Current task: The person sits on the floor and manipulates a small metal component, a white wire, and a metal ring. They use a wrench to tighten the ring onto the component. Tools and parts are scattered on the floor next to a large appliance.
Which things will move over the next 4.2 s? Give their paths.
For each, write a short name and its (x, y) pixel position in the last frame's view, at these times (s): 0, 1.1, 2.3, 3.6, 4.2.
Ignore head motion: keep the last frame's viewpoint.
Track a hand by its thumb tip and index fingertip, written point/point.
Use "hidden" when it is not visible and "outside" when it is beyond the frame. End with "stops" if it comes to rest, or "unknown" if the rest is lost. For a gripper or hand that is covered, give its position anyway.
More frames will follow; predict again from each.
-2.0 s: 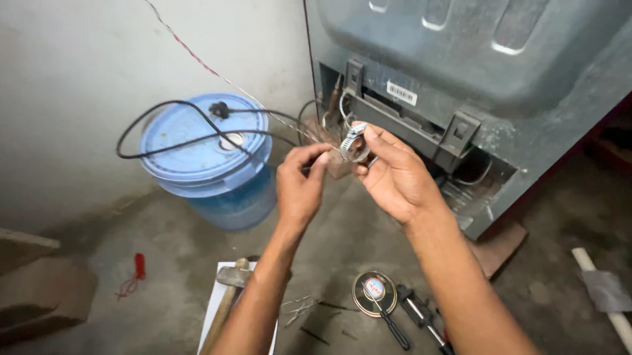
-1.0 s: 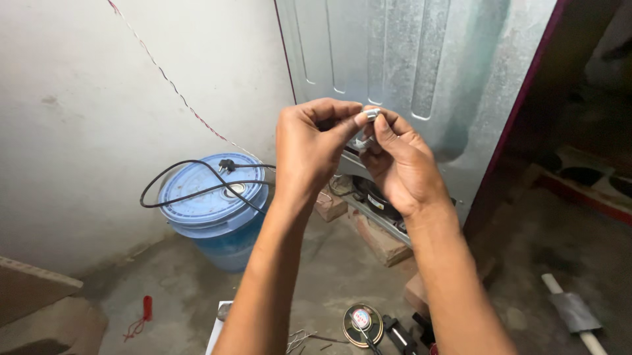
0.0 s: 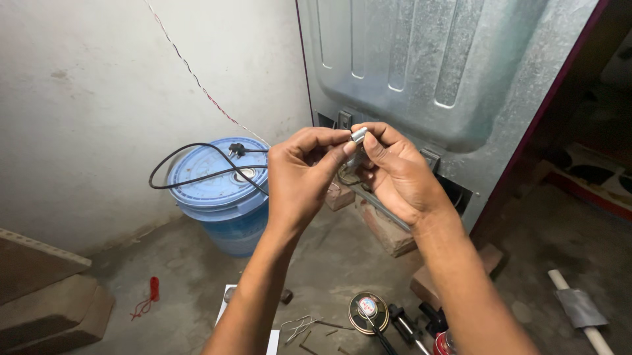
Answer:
metal hose clamp ring: (357, 145) (355, 151) (353, 155) stops
left hand: (350, 145)/(349, 135) (348, 150)/(345, 137) (348, 153)/(344, 143) (347, 163)/(345, 153) (345, 163)/(343, 155)
right hand: (373, 138)/(360, 132) (368, 144)/(358, 138) (362, 148)/(354, 144) (363, 153)/(354, 146) (362, 156)/(352, 147)

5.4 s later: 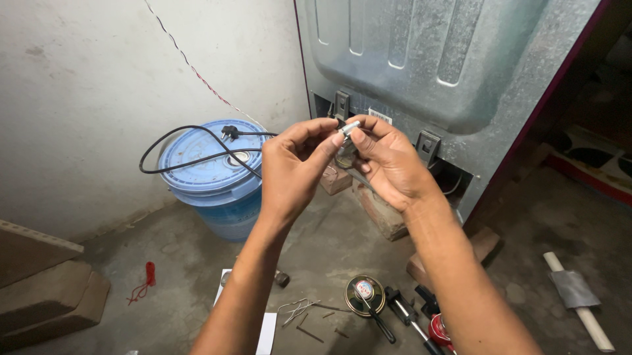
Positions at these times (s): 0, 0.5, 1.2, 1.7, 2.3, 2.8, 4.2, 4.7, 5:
metal hose clamp ring: (349, 138) (347, 139) (344, 140) (343, 143) (343, 135) (345, 135) (333, 143) (334, 147) (334, 149)
left hand: (338, 138)/(336, 125) (341, 142)/(337, 132) (337, 139)/(332, 130) (334, 136)/(329, 136) (336, 136)/(334, 119) (335, 137)/(336, 124) (330, 136)/(321, 132) (330, 149)/(336, 139) (330, 148)/(332, 136)
right hand: (358, 133)/(351, 126) (358, 133)/(349, 127) (354, 135)/(346, 129) (351, 135)/(347, 132) (354, 131)/(346, 126) (353, 132)/(348, 124) (344, 137)/(331, 128) (343, 144)/(331, 136) (343, 143)/(330, 138)

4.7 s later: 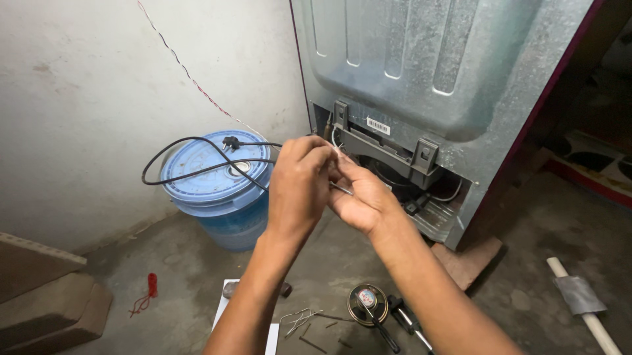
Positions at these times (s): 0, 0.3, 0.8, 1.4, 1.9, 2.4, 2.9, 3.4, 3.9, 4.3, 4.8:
metal hose clamp ring: (327, 160) (329, 163) (323, 163) (329, 181) (306, 211) (316, 256) (327, 291) (337, 305) (329, 312) (314, 302) (314, 302)
bent white wire: (299, 319) (299, 319) (299, 319) (299, 319) (299, 319) (299, 319) (299, 319) (305, 310) (308, 305) (309, 281) (310, 236)
thin silver bolt: (341, 188) (340, 188) (341, 191) (344, 191) (319, 213) hidden hidden hidden hidden (305, 332) (305, 332)
left hand: (325, 161)/(331, 152) (325, 160)/(327, 149) (321, 159)/(317, 147) (329, 172)/(323, 165) (319, 182)/(308, 187) (315, 236)/(314, 235) (305, 304)/(307, 300) (303, 319)/(305, 316) (312, 310)/(312, 308) (313, 287)/(315, 286) (320, 227)/(316, 225)
right hand: (340, 155)/(328, 147) (339, 154)/(326, 149) (344, 153)/(327, 156) (352, 153)/(324, 158) (334, 177)/(321, 180) (322, 231)/(318, 231) (333, 278)/(330, 279) (339, 292)/(338, 292) (341, 290)/(337, 294) (333, 265)/(323, 272) (335, 215)/(328, 213)

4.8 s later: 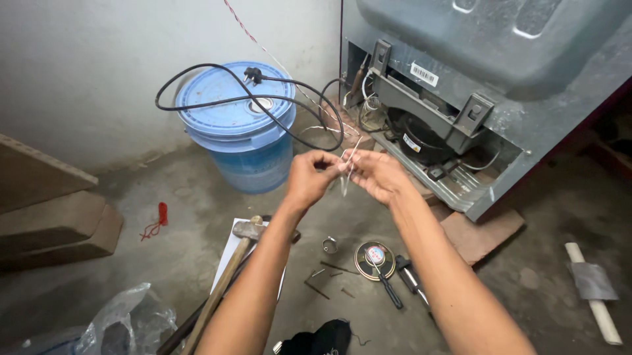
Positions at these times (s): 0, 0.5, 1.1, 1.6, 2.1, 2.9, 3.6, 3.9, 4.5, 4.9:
bent white wire: (349, 166) (359, 142) (348, 147) (345, 136) (319, 136) (318, 139) (352, 123) (350, 123) (349, 134) (342, 157)
left hand: (344, 167)/(339, 164) (360, 166)/(348, 156) (343, 166)/(337, 169) (318, 145)/(316, 145) (281, 135)/(283, 137) (301, 150)/(307, 140) (309, 122)/(325, 124) (313, 124)/(324, 131) (321, 125)/(333, 146) (312, 135)/(319, 131)
right hand: (358, 157)/(351, 155) (362, 140)/(354, 130) (367, 146)/(363, 138) (363, 146)/(355, 151) (334, 132)/(314, 131) (369, 148)/(355, 149) (367, 138)/(354, 143) (366, 126)/(344, 143) (351, 136)/(355, 144) (336, 154)/(343, 145)

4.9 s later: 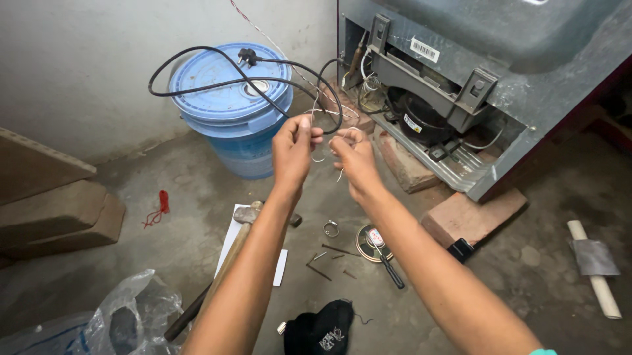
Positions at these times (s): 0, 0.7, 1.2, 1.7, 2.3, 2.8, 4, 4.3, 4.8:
bent white wire: (334, 143) (331, 155) (339, 148) (325, 152) (344, 136) (347, 121) (360, 153) (359, 157) (367, 187)
left hand: (307, 121)/(314, 117) (315, 144)/(320, 142) (328, 149)/(331, 152) (314, 141)/(318, 136) (350, 144)/(348, 155) (317, 129)/(325, 134) (335, 148)/(348, 160) (333, 148)/(352, 162) (344, 198)/(348, 208)
right hand: (332, 141)/(340, 132) (347, 132)/(337, 133) (360, 132)/(341, 139) (337, 149)/(330, 148) (353, 137)/(352, 137) (387, 112)/(344, 117) (385, 121)/(371, 142) (384, 126)/(361, 135) (386, 163)/(379, 172)

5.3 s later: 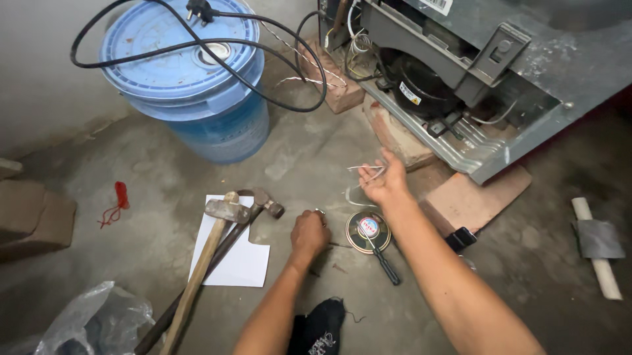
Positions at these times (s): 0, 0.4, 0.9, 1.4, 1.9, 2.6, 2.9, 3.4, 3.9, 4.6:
metal hose clamp ring: (319, 214) (318, 211) (329, 178) (336, 148) (338, 132) (347, 132) (348, 129) (329, 133) (327, 127) (318, 121)
bent white wire: (363, 181) (315, 174) stops
left hand: (322, 227)/(323, 221) (320, 218)/(321, 217) (328, 184)/(325, 183) (338, 156)/(337, 150) (344, 141)/(340, 139) (352, 137)/(352, 131) (357, 137)/(354, 136) (334, 123)/(337, 132) (326, 120)/(325, 117) (324, 119)/(320, 103)
right hand: (385, 149)/(373, 159) (386, 152)/(376, 153) (354, 158)/(344, 157) (342, 134)/(332, 125) (351, 116)/(335, 116) (359, 98)/(341, 101) (351, 112)/(338, 106) (347, 124)/(332, 120) (349, 124)/(336, 123) (333, 131)/(325, 128)

